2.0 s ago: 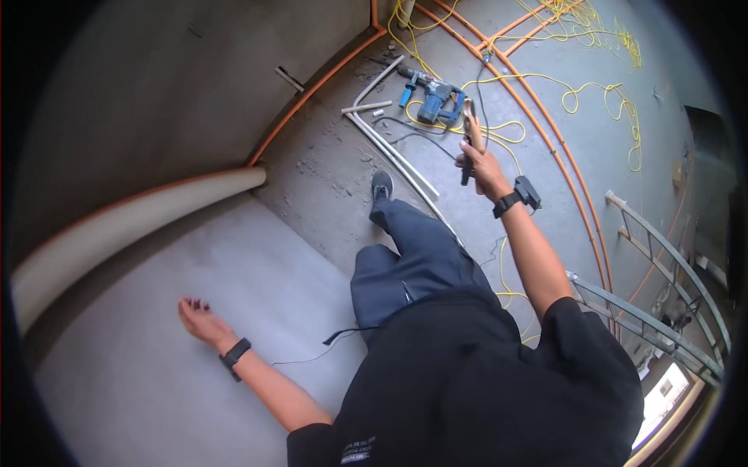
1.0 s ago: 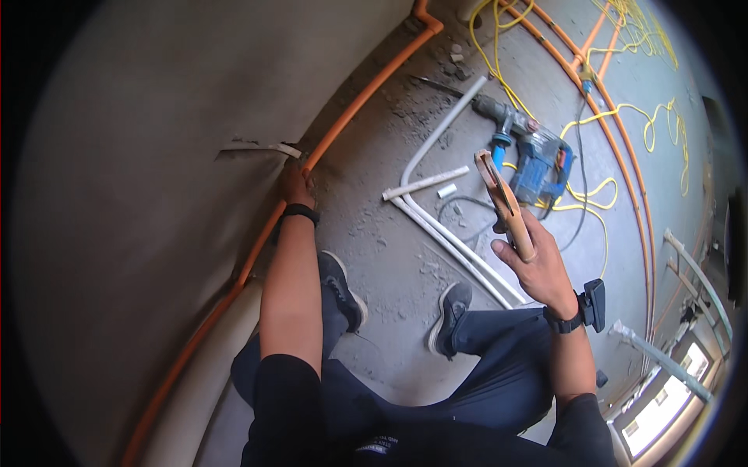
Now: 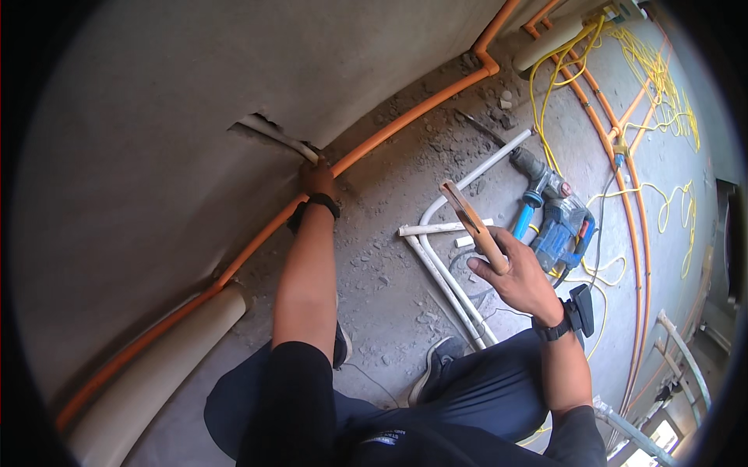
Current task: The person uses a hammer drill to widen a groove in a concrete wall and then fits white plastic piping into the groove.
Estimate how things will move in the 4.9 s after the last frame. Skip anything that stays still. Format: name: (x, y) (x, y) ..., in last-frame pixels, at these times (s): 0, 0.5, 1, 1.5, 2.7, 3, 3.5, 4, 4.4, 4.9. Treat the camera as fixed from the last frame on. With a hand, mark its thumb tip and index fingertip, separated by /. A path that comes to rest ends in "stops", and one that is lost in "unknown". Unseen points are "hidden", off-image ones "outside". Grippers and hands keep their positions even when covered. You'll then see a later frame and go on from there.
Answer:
orange pipe cutter: (473, 226) (454, 229) (454, 233) (449, 238) (341, 140) (341, 137) (331, 137) stops
long white conduit pipe: (280, 137) (261, 141) (286, 143) (272, 141) (258, 157) stops
left hand: (323, 153)/(318, 158) (313, 157)/(305, 158) (325, 158)/(322, 153) (311, 155)/(315, 159) (339, 169)/(332, 171) (342, 171)/(336, 173) (343, 174)/(337, 176) stops
right hand: (470, 260)/(483, 232) (455, 262)/(465, 235) (455, 266)/(470, 242) (453, 269)/(468, 244) (362, 148)/(365, 117) (361, 139)/(364, 114) (356, 137)/(341, 113) (360, 128)/(335, 105) (357, 126)/(338, 107) (358, 129)/(347, 106)

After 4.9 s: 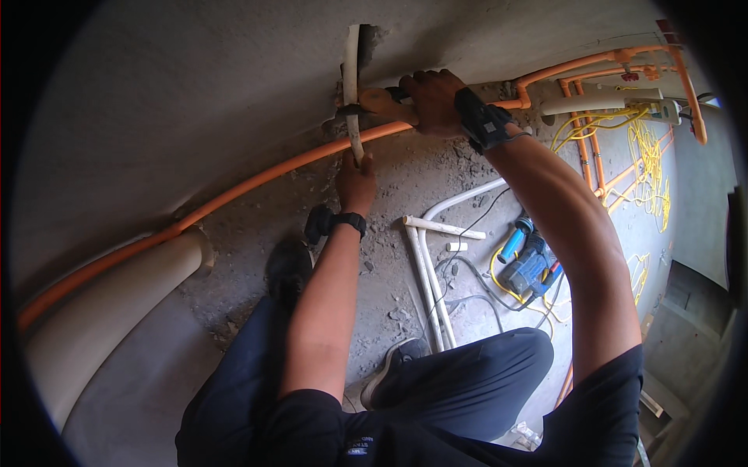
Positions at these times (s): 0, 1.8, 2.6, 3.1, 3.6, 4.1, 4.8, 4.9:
orange pipe cutter: (383, 103) (388, 106) (388, 106) (388, 105) (386, 106) (381, 104) (380, 109) (380, 118)
long white conduit pipe: (351, 84) (355, 70) (354, 68) (354, 69) (350, 65) stops
left hand: (370, 152)/(359, 152) (366, 110)/(357, 108) (364, 110)/(361, 112) (364, 110)/(360, 113) (361, 109)/(357, 114) (360, 107)/(357, 116) (379, 152)/(378, 160) (374, 165)/(366, 171)
right hand: (413, 108)/(410, 83) (420, 118)/(408, 89) (421, 118)/(414, 94) (424, 106)/(412, 89) (419, 108)/(413, 94) (421, 108)/(410, 88) (406, 122)/(414, 123) (395, 124)/(400, 125)

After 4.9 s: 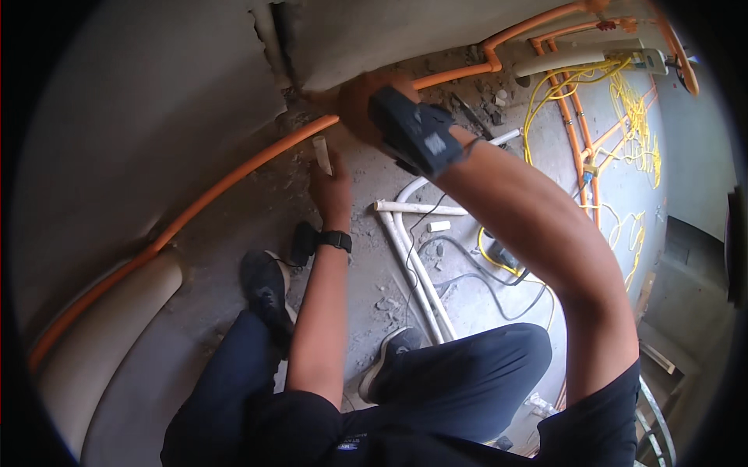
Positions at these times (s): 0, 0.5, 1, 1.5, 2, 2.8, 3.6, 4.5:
orange pipe cutter: (327, 99) (481, 219) (459, 275) (467, 291) stops
curved white pipe offcut: (324, 159) (338, 240) (344, 252) stops
short white pipe coupling: (438, 225) (438, 225) (438, 225) (442, 227) (450, 212) (290, 97) (290, 79) (292, 96)
left hand: (334, 151)/(328, 159) (335, 219)/(319, 218) (292, 118)/(290, 115) (430, 230)/(428, 222) (434, 214)/(432, 199) (271, 136)/(252, 108) (263, 135)/(244, 108) (260, 95)/(287, 62)
right hand: (343, 103)/(350, 103) (492, 235)/(504, 230) (464, 292)/(474, 284) (474, 309)/(482, 288) (471, 225)/(468, 218) (299, 104)/(287, 103) (292, 83)/(289, 87) (295, 100)/(287, 100)

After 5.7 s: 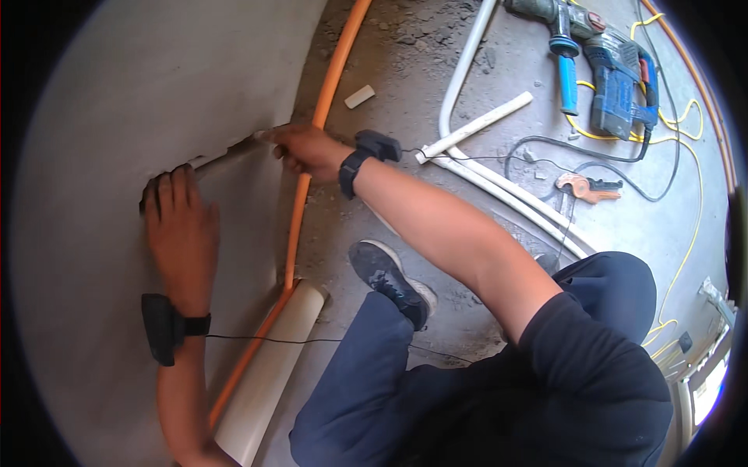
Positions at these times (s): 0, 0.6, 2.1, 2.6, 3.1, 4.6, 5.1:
long white conduit pipe: (199, 163) (199, 155) (185, 168) (178, 175) (181, 172) (175, 177) (177, 179)
left hand: (207, 202)/(188, 164) (212, 191)/(196, 155) (218, 174)/(218, 150) (227, 165)/(232, 145) (227, 157)/(228, 150) stops
right hand: (275, 131)/(273, 138) (234, 150)/(245, 150) (243, 185)/(234, 158) (241, 189)/(238, 158) (243, 191)/(237, 160) (249, 200)/(242, 166) (288, 144)/(285, 130)

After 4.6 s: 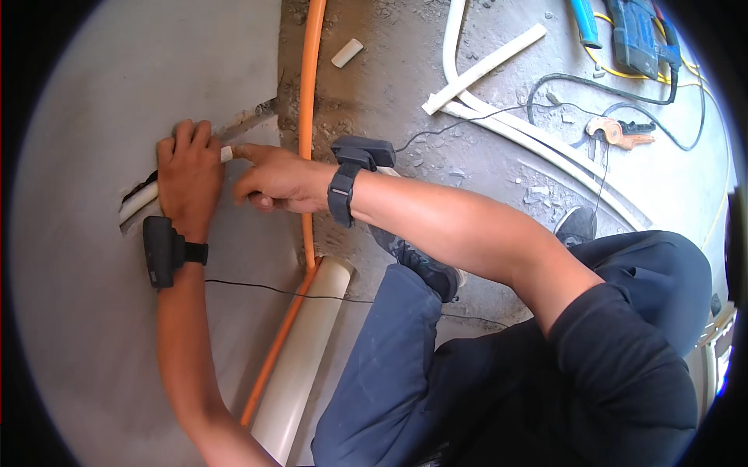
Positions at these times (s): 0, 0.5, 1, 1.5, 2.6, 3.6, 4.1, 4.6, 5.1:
short white pipe coupling: (347, 53) (347, 53) (343, 50) (236, 152) (232, 151) (228, 155) (232, 153) (229, 155) (256, 140)
right hand: (237, 195)/(228, 159) (273, 124)/(268, 110) (346, 47)/(340, 39) (245, 162)/(244, 148) (246, 151)/(243, 140) (240, 159)/(236, 140) (238, 162)/(244, 147) (234, 165)/(239, 145) (284, 162)/(288, 131)

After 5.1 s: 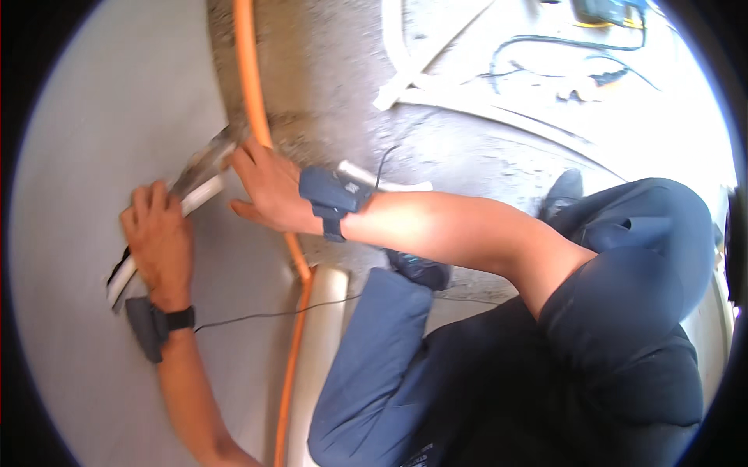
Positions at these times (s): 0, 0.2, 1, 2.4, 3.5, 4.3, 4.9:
orange pipe cutter: (590, 85) (590, 85) (586, 91) (271, 185) (278, 178) (247, 194) (218, 147)
long white conduit pipe: (133, 263) (132, 267) (143, 251) (135, 264) stops
short white pipe coupling: (208, 189) (198, 200) (212, 189) (208, 194) (204, 193) (198, 199) (192, 202)
left hand: (174, 210)/(173, 201) (166, 215)/(165, 206) (178, 207)/(176, 196) (201, 207)/(179, 210) (202, 205)/(176, 206) (199, 210)/(175, 210) (187, 213)/(173, 208)
right hand: (242, 200)/(237, 169) (336, 189)/(333, 171) (619, 100)/(607, 77) (263, 216)/(267, 222) (256, 218)/(265, 217) (252, 234)/(259, 219) (200, 183)/(208, 175)

